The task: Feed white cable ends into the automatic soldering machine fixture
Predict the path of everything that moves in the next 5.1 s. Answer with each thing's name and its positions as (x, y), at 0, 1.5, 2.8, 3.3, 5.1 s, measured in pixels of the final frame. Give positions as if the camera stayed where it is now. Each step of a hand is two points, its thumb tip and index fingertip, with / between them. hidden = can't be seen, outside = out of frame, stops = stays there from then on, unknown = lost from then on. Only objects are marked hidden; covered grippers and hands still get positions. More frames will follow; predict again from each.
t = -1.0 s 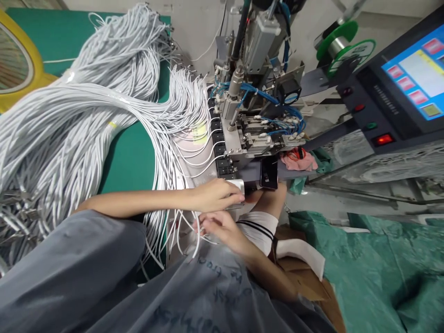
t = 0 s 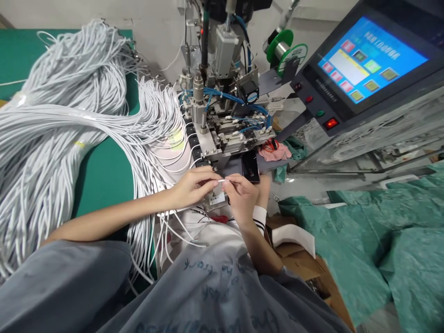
white cable: (220, 180) (218, 180) (214, 169) (213, 169) (186, 155)
left hand: (219, 183)/(224, 183) (212, 182)/(214, 185) (204, 174)/(214, 171) (204, 173)/(213, 171) (192, 165)/(194, 165)
right hand: (224, 181)/(224, 180) (223, 178)/(225, 191) (218, 166)/(218, 169) (218, 168)/(218, 170) unknown

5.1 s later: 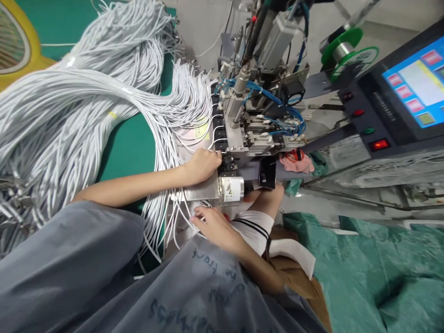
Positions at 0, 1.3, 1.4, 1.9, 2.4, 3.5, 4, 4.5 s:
white cable: hidden (246, 174) (246, 175) (245, 174) (241, 165) (238, 164) (234, 166) (209, 142)
left hand: (215, 159)/(216, 158) (237, 175)/(244, 181) (236, 176)/(243, 183) (233, 175)/(239, 178) (230, 172)/(233, 172) (224, 170)/(235, 167) (218, 171)/(218, 173) (214, 156)/(215, 157)

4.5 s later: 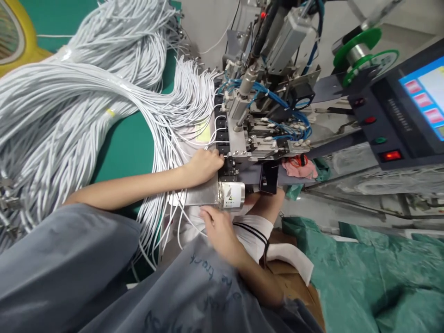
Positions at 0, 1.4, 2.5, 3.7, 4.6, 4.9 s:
white cable: (210, 145) (215, 164) (215, 164) hidden hidden hidden
white cable: hidden (263, 208) (254, 197) (242, 171) stops
left hand: (215, 159)/(216, 160) (247, 200)/(249, 205) (236, 194)/(242, 194) (225, 174)/(237, 172) stops
right hand: (203, 210)/(197, 212) (259, 200)/(253, 200) (250, 193)/(254, 211) (241, 170)/(240, 173) stops

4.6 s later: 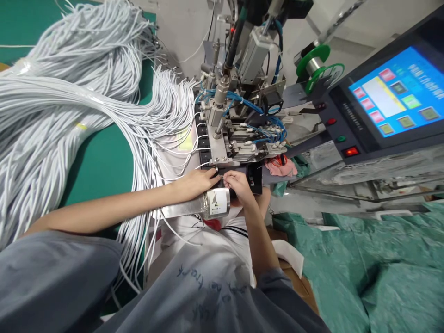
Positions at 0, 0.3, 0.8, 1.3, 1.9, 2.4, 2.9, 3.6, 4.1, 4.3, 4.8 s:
white cable: (221, 178) (220, 178) (221, 176) (221, 176) (197, 156) (186, 167) stops
white cable: hidden hidden hidden hidden hidden (196, 231) (232, 212) (229, 207) (228, 196) (227, 193) (223, 179)
left hand: (209, 180)/(219, 177) (209, 180)/(219, 177) (209, 180)/(218, 176) (209, 180)/(217, 176) (196, 172)/(198, 173) (226, 215)/(227, 212) (229, 213)/(231, 217) (228, 208)/(225, 217) (216, 199)/(225, 199) (219, 197)/(223, 199) (210, 181)/(212, 181)
right hand: (224, 178)/(223, 179) (224, 176)/(224, 178) (223, 176)/(224, 178) (222, 173)/(224, 179) (230, 187)/(226, 194) (198, 223)/(193, 226) (239, 209)/(235, 207) (233, 203)/(229, 208) (232, 196)/(230, 210) (231, 193)/(230, 206) (229, 179)/(226, 180)

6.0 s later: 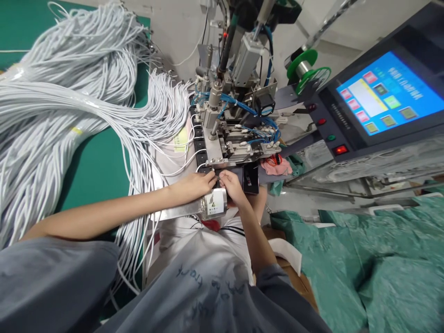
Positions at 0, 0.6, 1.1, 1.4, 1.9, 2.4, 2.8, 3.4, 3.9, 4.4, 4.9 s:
white cable: (217, 178) (196, 154) (180, 180) (180, 180) hidden hidden hidden hidden hidden hidden hidden
white cable: hidden hidden (176, 225) (192, 229) (227, 202) (224, 200) (223, 195) (220, 184) (218, 176) stops
left hand: (205, 183)/(214, 179) (194, 170)/(195, 172) (219, 205)/(217, 204) (224, 220)/(229, 213) (224, 203)/(226, 208) (221, 201)/(224, 205) (214, 195)/(218, 195) (216, 190)/(216, 192) (206, 181)/(214, 178) stops
right hand: (219, 174)/(222, 180) (208, 196)/(205, 201) (171, 226)/(170, 230) (200, 221)/(201, 233) (229, 201)/(226, 198) (227, 200)/(223, 200) (228, 195)/(228, 208) (225, 183)/(221, 190) (222, 176)/(220, 178) stops

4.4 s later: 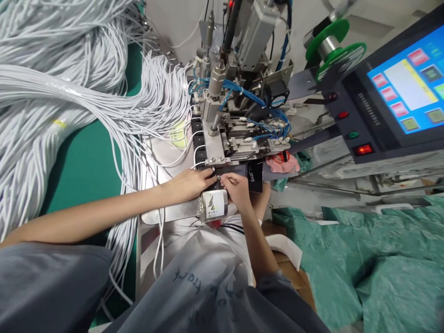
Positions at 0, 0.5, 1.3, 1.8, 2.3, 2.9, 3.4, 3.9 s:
white cable: (218, 177) (218, 176) (191, 153) (173, 178) (173, 178) hidden hidden hidden
white cable: (156, 253) (156, 253) (156, 253) (161, 249) (186, 232) (222, 205) stops
left hand: (203, 181)/(216, 178) (206, 182)/(215, 178) (190, 171)/(193, 171) (208, 202)/(209, 199) (224, 225)/(229, 217) (224, 207)/(226, 211) (220, 203)/(218, 208) (219, 205)/(216, 209)
right hand: (222, 177)/(220, 179) (221, 174)/(221, 176) (226, 189)/(222, 194) (161, 231)/(159, 240) unknown

